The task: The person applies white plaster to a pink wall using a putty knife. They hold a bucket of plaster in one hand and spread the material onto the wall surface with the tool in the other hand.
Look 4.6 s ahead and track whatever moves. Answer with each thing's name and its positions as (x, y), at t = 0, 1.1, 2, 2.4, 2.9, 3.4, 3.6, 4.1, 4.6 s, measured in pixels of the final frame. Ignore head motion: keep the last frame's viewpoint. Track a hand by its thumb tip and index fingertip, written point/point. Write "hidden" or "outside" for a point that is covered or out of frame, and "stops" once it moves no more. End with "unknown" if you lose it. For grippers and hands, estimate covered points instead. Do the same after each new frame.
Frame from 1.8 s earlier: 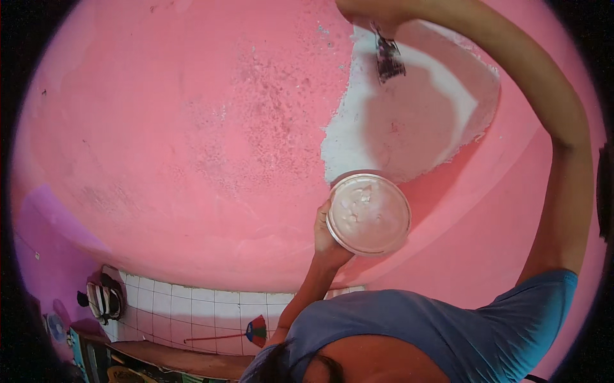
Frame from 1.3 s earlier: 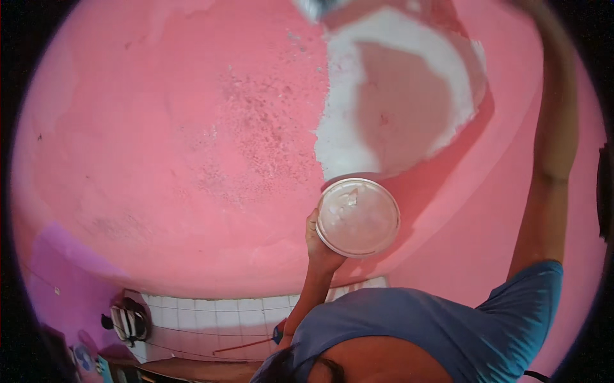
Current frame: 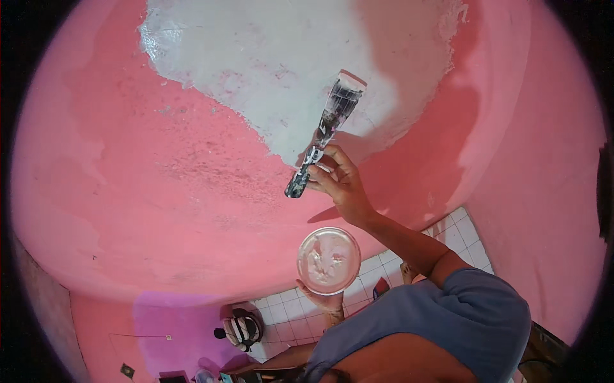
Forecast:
plaster-smeared putty knife: (324, 132) (315, 130) (313, 135) (281, 184) (400, 235) (415, 230) (413, 230) (410, 238) (414, 234)
round bucket lid with plaster: (328, 260) hidden (326, 257) (322, 260) (353, 242) (351, 229) (340, 231) (338, 239) (352, 237)
right hand: (313, 170)/(313, 153) (298, 170)/(299, 152) (296, 170)/(299, 153) (280, 220)/(277, 202) (429, 238)/(412, 230) (445, 234)/(423, 229) (447, 233)/(423, 229) (440, 242)/(421, 238) (434, 233)/(426, 224)

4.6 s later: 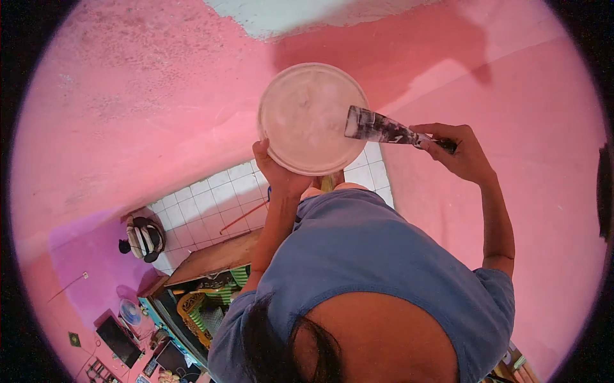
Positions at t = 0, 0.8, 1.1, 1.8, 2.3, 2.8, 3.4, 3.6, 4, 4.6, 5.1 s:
plaster-smeared putty knife: (399, 133) (403, 141) (412, 135) hidden hidden hidden hidden hidden hidden hidden (395, 57)
round bucket lid with plaster: (313, 119) (356, 128) (346, 125) (375, 95) (382, 93) (388, 100) (377, 104) (372, 106) (372, 106) (374, 107) (345, 116)
left hand: (258, 140)/(288, 108) (290, 139)/(328, 112) (276, 133)/(320, 101) (289, 78)/(343, 49) (303, 76)/(348, 46) (312, 85)/(362, 58) unknown
right hand: (427, 140)/(417, 126) (421, 157)/(415, 141) (431, 169)/(438, 140) unknown

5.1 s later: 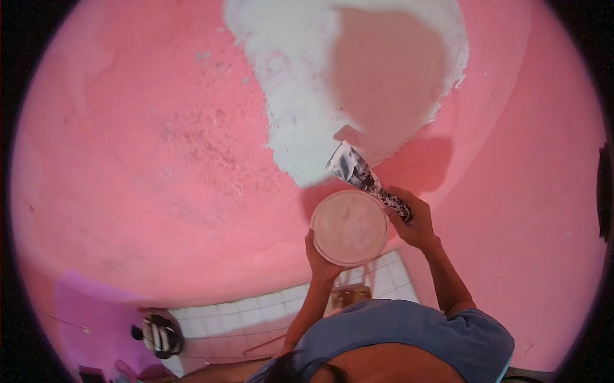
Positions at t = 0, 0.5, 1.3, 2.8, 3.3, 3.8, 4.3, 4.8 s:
plaster-smeared putty knife: (369, 181) (340, 145) (338, 159) (353, 139) (352, 138) (344, 181) (337, 168) (356, 118)
round bucket lid with plaster: (349, 228) (298, 254) (296, 256) (309, 254) (311, 255) stops
left hand: (322, 235)/(330, 217) (262, 262)/(280, 245) (258, 264)/(274, 248) (270, 260)/(288, 248) unknown
right hand: (387, 209)/(387, 187) (343, 178)/(349, 156) (336, 187)/(342, 166) (357, 172)/(360, 151) (358, 169)/(362, 148) (349, 201)/(351, 183) (342, 193)/(343, 174) (352, 152)/(354, 130)

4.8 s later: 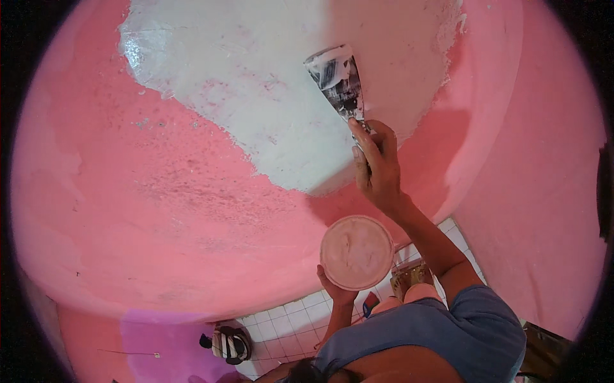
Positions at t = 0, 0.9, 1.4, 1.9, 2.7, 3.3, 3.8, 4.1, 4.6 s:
plaster-smeared putty knife: (351, 106) (360, 162) (348, 147) (356, 131) (372, 180) (379, 169) (347, 142) (354, 163) (324, 146)
right hand: (360, 147)/(352, 123) (370, 187)/(361, 170) (362, 179)/(352, 161) (369, 168)/(360, 145) (378, 201)/(373, 187) (384, 192)/(380, 178) (364, 174)/(348, 156) (367, 190)/(353, 177) (347, 178)/(329, 164)

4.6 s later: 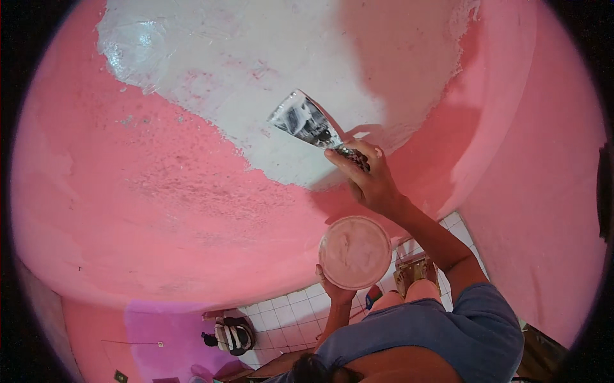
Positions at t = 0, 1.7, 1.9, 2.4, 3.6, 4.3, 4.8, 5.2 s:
plaster-smeared putty knife: (326, 138) (322, 146) (339, 157) (338, 158) (320, 169) (305, 150) (303, 153) (321, 175)
left hand: (317, 266)/(335, 247) (307, 272)/(320, 250) stops
right hand: (351, 172)/(331, 157) (347, 178)/(326, 164) (353, 184)/(337, 170) (352, 187)/(335, 172) (335, 197)/(317, 184) (326, 184)/(306, 167) (326, 185)/(302, 169) (339, 196)/(320, 185)

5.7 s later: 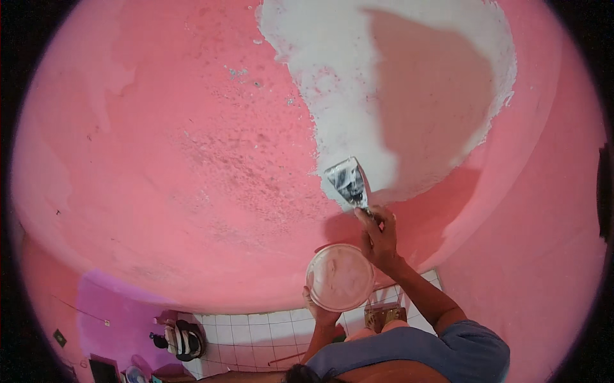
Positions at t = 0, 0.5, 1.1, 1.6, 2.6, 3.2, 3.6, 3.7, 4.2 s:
plaster-smeared putty knife: (359, 200) (372, 145) (366, 161) (359, 212) (365, 198) (357, 218) (360, 235) (353, 226) (348, 226)
round bucket lid with plaster: (340, 278) (342, 275) (343, 274) (332, 282) (328, 284) (326, 287) stops
left hand: (302, 288)/(320, 269) (302, 285)/(322, 265) (305, 284)/(323, 265) (297, 292)/(314, 276) (295, 293)/(310, 276) (294, 297)/(308, 283) (293, 300)/(307, 287) stops
right hand: (367, 225)/(357, 210) (377, 184)/(371, 159) (378, 195)/(369, 176) (367, 234)/(359, 221) (365, 224)/(360, 207) (365, 237)/(356, 226) (367, 250)/(357, 240) (362, 244)/(353, 233) (355, 244)/(346, 234)

